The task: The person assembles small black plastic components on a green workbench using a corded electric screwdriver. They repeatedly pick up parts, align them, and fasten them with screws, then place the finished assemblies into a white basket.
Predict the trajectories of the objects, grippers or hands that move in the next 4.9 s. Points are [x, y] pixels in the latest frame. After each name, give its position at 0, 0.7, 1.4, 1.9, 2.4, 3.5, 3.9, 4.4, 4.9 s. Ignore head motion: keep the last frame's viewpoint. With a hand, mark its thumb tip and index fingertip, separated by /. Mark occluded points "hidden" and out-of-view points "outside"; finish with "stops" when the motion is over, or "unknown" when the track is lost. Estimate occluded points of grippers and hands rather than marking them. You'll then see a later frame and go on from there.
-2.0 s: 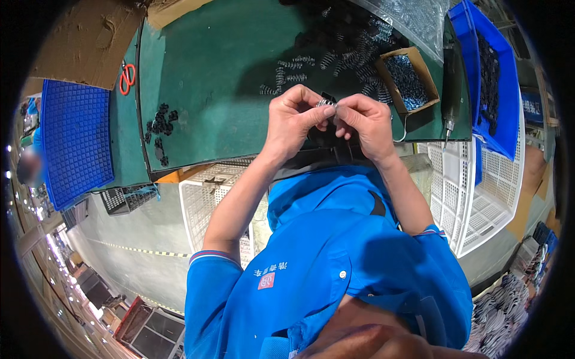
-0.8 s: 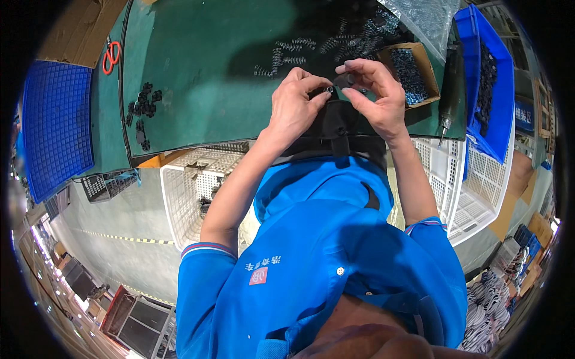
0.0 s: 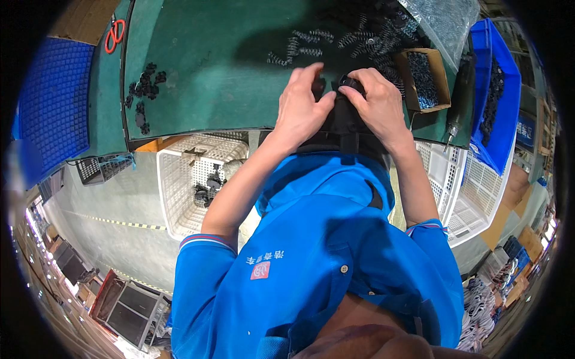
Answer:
dark green electric screwdriver: [462, 95] [462, 95] [462, 95] [462, 95] [462, 95] [463, 70] [445, 63] [440, 61] [421, 59]
round black plastic housing: [343, 113] [371, 127] [328, 101] [327, 101] [335, 99] [313, 101] [311, 101] [310, 102] [317, 103]
small black plastic cap: [351, 84] [367, 99] [341, 86] [339, 94] [341, 93] [350, 91] [350, 93] [351, 93] hidden
left hand: [333, 93]/[324, 71] [349, 111]/[356, 100] [341, 98]/[342, 76] [336, 104]/[338, 79] [334, 104]/[333, 83] [339, 99]/[338, 84] [342, 100]/[341, 85] [344, 101]/[343, 88] [338, 101]/[341, 82]
right hand: [346, 87]/[352, 76] [360, 106]/[364, 98] [349, 94]/[347, 80] [349, 100]/[345, 89] [345, 103]/[344, 85] [457, 60]/[457, 34] [414, 45]/[424, 22] [423, 49]/[420, 32] [364, 78]/[370, 26]

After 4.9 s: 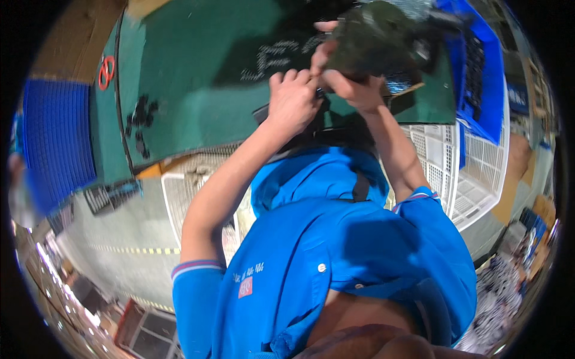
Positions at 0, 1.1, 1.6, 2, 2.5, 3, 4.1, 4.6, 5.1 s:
dark green electric screwdriver: [373, 43] [445, 81] stops
round black plastic housing: hidden outside outside [317, 103] [309, 92] stops
metal coil spring: hidden hidden hidden hidden hidden hidden [332, 38] [328, 30] [336, 51]
left hand: [315, 102]/[314, 84] [232, 68]/[223, 63] outside [295, 94]/[298, 83] [335, 42]/[328, 35] [327, 45]/[325, 30] [328, 43]/[326, 37] [315, 40]/[312, 39] [302, 28]/[296, 9]
right hand: [324, 75]/[318, 27] [394, 75]/[393, 72] [433, 86]/[434, 81] [439, 144]/[440, 142] [437, 144]/[438, 142] [434, 145]/[436, 143] [334, 48]/[334, 43] [329, 36]/[329, 36] [338, 57]/[342, 50]

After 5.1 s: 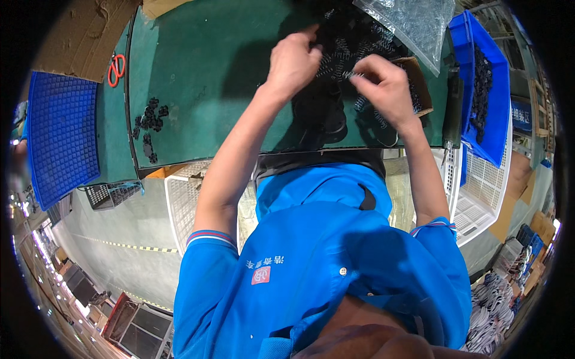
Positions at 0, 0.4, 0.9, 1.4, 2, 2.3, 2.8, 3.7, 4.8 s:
round black plastic housing: [322, 115] [326, 119] [324, 120] [328, 134] [326, 120] [328, 116] [321, 133] [325, 149] [299, 124]
metal coil spring: [354, 75] [330, 89] [330, 89] [330, 89] [330, 89] [330, 89] hidden hidden hidden
small black plastic cap: hidden hidden [370, 48] [342, 93] [361, 83] [346, 86] [333, 98] [344, 119] [324, 110]
left hand: [320, 45]/[315, 25] [323, 110]/[316, 84] [321, 90]/[318, 74] [341, 107]/[342, 94] [318, 102]/[310, 82] [323, 107]/[314, 84] [302, 98]/[320, 104] [317, 119]/[325, 109] [325, 125]/[320, 104]
right hand: [354, 79]/[358, 72] [337, 79]/[352, 61] [370, 58]/[366, 34] [340, 115]/[336, 79] [361, 92]/[360, 82] [342, 91]/[345, 80] [332, 104]/[335, 96] [336, 125]/[341, 115] [337, 116]/[333, 108]

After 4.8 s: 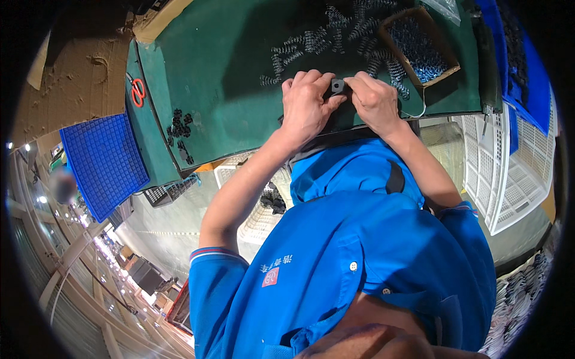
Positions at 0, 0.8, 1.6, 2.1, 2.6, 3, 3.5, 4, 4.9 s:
dark green electric screwdriver: [488, 68] [485, 57] [444, 42] [423, 37] [413, 74] [390, 41] [472, 50] [481, 54] [481, 54]
round black plastic housing: [314, 106] [311, 97] [318, 96] [318, 97] [320, 98] [317, 99] [276, 135] hidden hidden
small black plastic cap: [338, 86] [343, 83] [359, 79] [357, 81] [357, 81] hidden hidden hidden hidden
left hand: [341, 102]/[332, 81] [342, 95]/[337, 72] [353, 90]/[345, 76] [353, 91]/[347, 77] [352, 89]/[347, 79] [351, 90]/[346, 76] [291, 134]/[281, 118] [216, 83]/[199, 72] [290, 109]/[277, 83]
right hand: [355, 90]/[348, 82] [472, 49]/[492, 48] [433, 29]/outside [399, 30]/outside [357, 79]/[361, 36] [344, 81]/[330, 26] [474, 55]/[486, 50] [427, 62]/[429, 56] [495, 128]/[494, 127]

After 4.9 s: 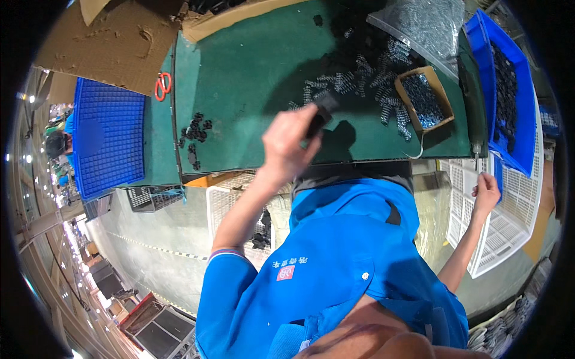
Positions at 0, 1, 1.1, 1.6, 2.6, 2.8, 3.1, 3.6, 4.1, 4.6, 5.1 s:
round black plastic housing: [316, 115] [358, 146] [358, 146] [358, 146] [358, 146] [358, 146] [358, 146] [358, 146] [358, 146] [368, 148] [359, 159]
metal coil spring: hidden hidden hidden [359, 109] [368, 121] [368, 121] [368, 121] [368, 121] [368, 121] [368, 121] hidden
small black plastic cap: hidden hidden hidden hidden hidden [323, 57] [333, 76] [367, 138] [373, 148] [385, 121] [367, 126]
left hand: [315, 134]/[314, 106] [343, 94]/[335, 90] [342, 93]/[335, 88] [358, 116]/[358, 109] [329, 70]/[324, 57] [324, 63]/[319, 53] [323, 67]/[331, 74] [355, 119]/[365, 138] [359, 133]/[357, 141] [366, 131]/[351, 124] [343, 131]/[357, 129]
right hand: [480, 175]/[479, 175] [473, 175]/[474, 173] [471, 174]/[472, 172] [472, 174]/[475, 170] [473, 174]/[477, 165] [473, 172]/[477, 164] [483, 164]/[493, 157] [376, 149]/[371, 123] [387, 151]/[388, 131] [379, 124]/[382, 117] [360, 134]/[366, 128]

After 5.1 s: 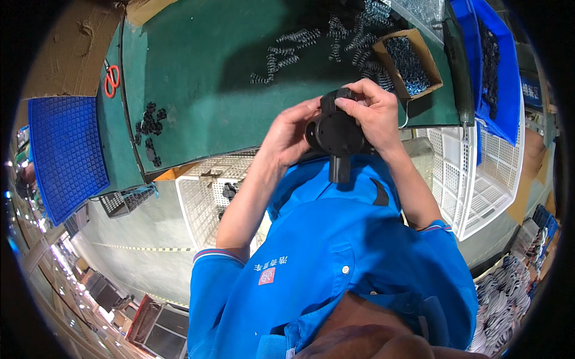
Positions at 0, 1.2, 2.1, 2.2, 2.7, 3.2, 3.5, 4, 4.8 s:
dark green electric screwdriver: [460, 79] [460, 79] [460, 79] [460, 79] [484, 87] [435, 52] [427, 50] [428, 54] [432, 58]
round black plastic housing: [337, 133] [326, 127] [298, 110] [297, 111] [300, 106] [305, 105] stops
left hand: [316, 102]/[332, 99] [335, 112]/[333, 81] [331, 108]/[327, 92] [331, 108]/[327, 91] [334, 105]/[331, 88] [339, 104]/[334, 90] stops
right hand: [337, 104]/[343, 97] [349, 107]/[340, 91] [385, 89]/[390, 70] [439, 64]/[457, 54] [478, 78]/[472, 66] [409, 41]/[419, 17] [388, 54]/[409, 19] [386, 61]/[409, 19] [413, 78]/[408, 23]

